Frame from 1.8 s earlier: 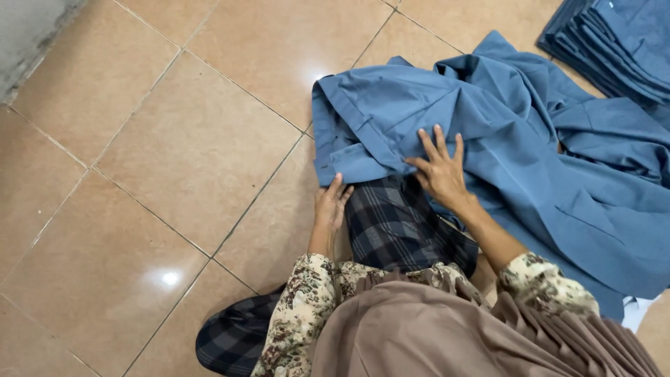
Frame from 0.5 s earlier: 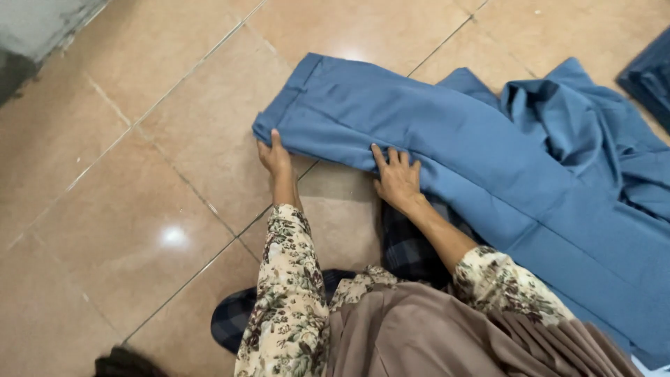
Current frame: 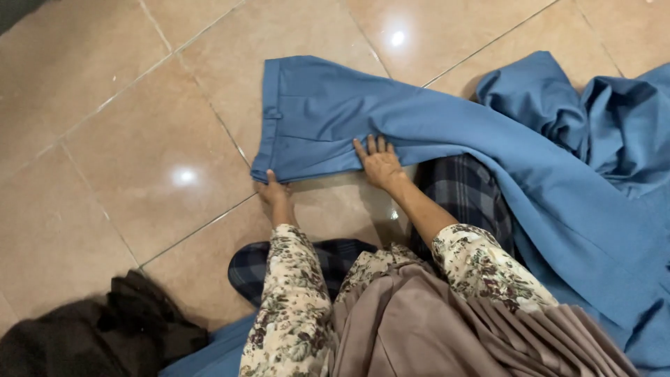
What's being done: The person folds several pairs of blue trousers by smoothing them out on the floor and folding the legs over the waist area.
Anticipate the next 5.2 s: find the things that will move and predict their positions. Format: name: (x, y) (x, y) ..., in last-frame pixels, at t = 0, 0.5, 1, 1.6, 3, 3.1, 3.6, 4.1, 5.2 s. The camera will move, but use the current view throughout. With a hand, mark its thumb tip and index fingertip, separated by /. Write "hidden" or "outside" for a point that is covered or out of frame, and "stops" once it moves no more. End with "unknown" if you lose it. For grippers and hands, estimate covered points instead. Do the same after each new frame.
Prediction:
blue trousers: (440, 126) (357, 136) (345, 140) (313, 151) (256, 175) (257, 174) (245, 183) (259, 177) (244, 166)
left hand: (275, 160)/(266, 171) (191, 216)/(187, 227) (300, 179)/(312, 186) (229, 200)/(242, 214) (236, 206)/(233, 222) (239, 207)/(238, 221) (242, 205)/(242, 217) (236, 214)/(238, 222) (192, 210)/(196, 217)
right hand: (369, 169)/(355, 140) (341, 187)/(327, 173) (339, 194)/(326, 177) (356, 188)/(340, 172) (374, 156)/(381, 145) (370, 152)/(379, 143) (309, 228)/(294, 215) (382, 168)/(386, 160) (368, 110)/(376, 105)

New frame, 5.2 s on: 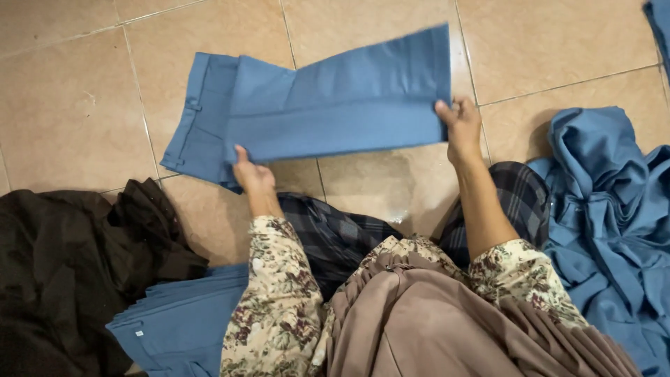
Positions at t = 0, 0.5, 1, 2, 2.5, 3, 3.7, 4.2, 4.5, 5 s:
blue trousers: (304, 113) (310, 132) (331, 129) (352, 127) (357, 133) (334, 133) (327, 139) stops
left hand: (235, 138)/(231, 149) (298, 174)/(289, 184) (358, 176)/(360, 166) (379, 185)/(385, 155) (449, 187)/(459, 165) (337, 155)/(327, 151) (368, 156)/(360, 136) stops
right hand: (442, 101)/(450, 99) (462, 142)/(469, 137) (496, 128)/(504, 123) (539, 122)/(548, 114) (509, 93)/(522, 78) (380, 149)/(379, 138) (456, 136)/(472, 124) (420, 112)/(429, 92) (421, 107)/(440, 85) (454, 139)/(470, 125)

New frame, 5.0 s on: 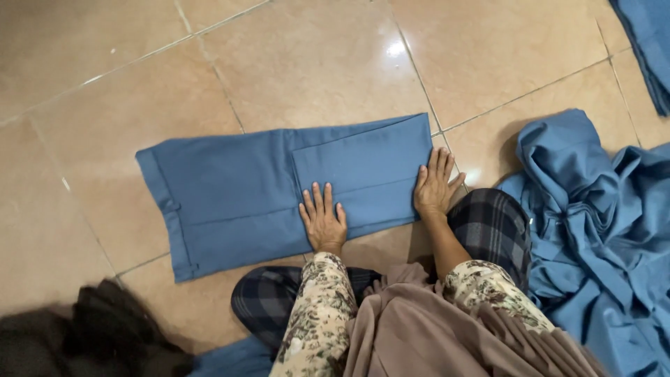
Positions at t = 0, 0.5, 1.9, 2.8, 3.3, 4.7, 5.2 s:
blue trousers: (291, 193) (301, 184) (350, 179) (348, 188) (347, 190) (347, 184) (323, 221)
left hand: (339, 205)/(328, 184) (327, 213)/(309, 194) (305, 208)/(289, 207) (355, 231)/(317, 211) (364, 240)/(315, 211) (315, 220)/(296, 219) (308, 265)/(284, 255)
right hand: (422, 167)/(435, 149) (425, 169)/(438, 151) (386, 221)/(392, 196) (372, 196)/(371, 175) (346, 177)/(342, 155) (385, 234)/(391, 192) (395, 235)/(370, 213)

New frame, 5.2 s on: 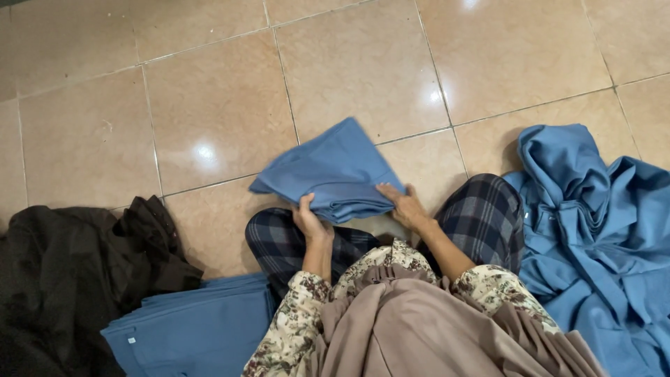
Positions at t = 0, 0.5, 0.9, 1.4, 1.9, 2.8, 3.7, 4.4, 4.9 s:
blue trousers: (333, 173) (356, 156) (356, 156) (354, 156) (377, 162) (348, 158) (188, 300) (222, 345) (223, 351)
left hand: (313, 188)/(295, 187) (372, 185)/(371, 185) (366, 197)/(360, 206) (345, 194)/(338, 201) (333, 175)/(322, 185) (302, 164)/(297, 171) (174, 357)/(183, 358) outside outside
right hand: (396, 210)/(377, 185) (393, 190)/(401, 184) (388, 196)/(394, 190) (387, 189)/(391, 184) (418, 175)/(428, 173) (371, 141)/(376, 131) (206, 260)/(199, 251) (255, 295)/(228, 283) (254, 290)/(228, 283)

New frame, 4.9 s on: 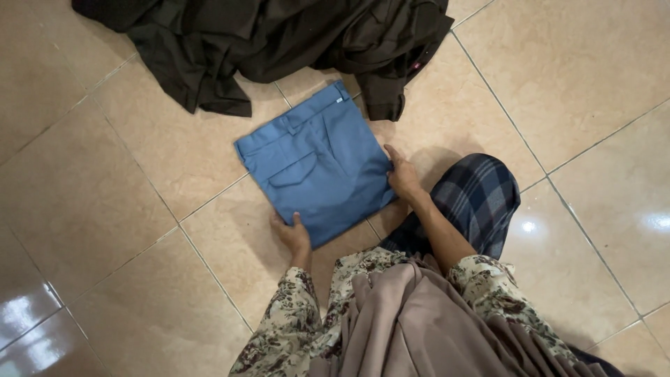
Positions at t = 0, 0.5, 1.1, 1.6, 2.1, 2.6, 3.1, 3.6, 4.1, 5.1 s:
blue trousers: (317, 165) (329, 157) stops
left hand: (295, 211)/(273, 210) (347, 169)/(327, 151) (443, 146)/(436, 121) (527, 156)/(532, 129) (559, 200)/(572, 178) (599, 260)/(611, 240) (631, 333)/(650, 318) outside outside outside
right hand: (388, 172)/(385, 143) (382, 163)/(385, 136) (481, 154)/(498, 129) (542, 173)/(567, 157) (574, 221)/(602, 214) (600, 273)/(629, 272) (626, 332)/(660, 342) outside outside outside

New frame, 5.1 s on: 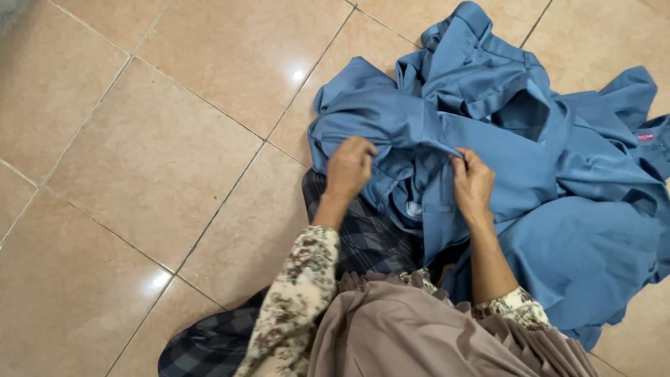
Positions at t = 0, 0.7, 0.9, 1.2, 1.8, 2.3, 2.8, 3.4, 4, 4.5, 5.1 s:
blue trousers: (487, 183) (431, 163) (440, 169) (440, 169) (446, 176) (369, 192) (345, 175) (364, 184) (346, 171) (256, 158) (271, 190)
left hand: (369, 155)/(375, 153) (298, 125)/(293, 112) (273, 165)/(253, 148) (337, 182)/(351, 162) (310, 195)/(311, 189) (275, 220)/(273, 220) (237, 167)/(231, 174) (265, 178)/(271, 188) (225, 126)/(225, 133) (134, 188)/(151, 190) (164, 255)/(174, 256)
right hand: (454, 154)/(454, 150) (434, 23)/(432, 11) (457, 60)/(449, 53) (475, 150)/(448, 138) (439, 196)/(449, 165) (348, 103)/(360, 110) (268, 95)/(281, 94) (269, 197)/(268, 189) (345, 179)/(348, 181) (256, 109)/(244, 110) (283, 206)/(282, 200)

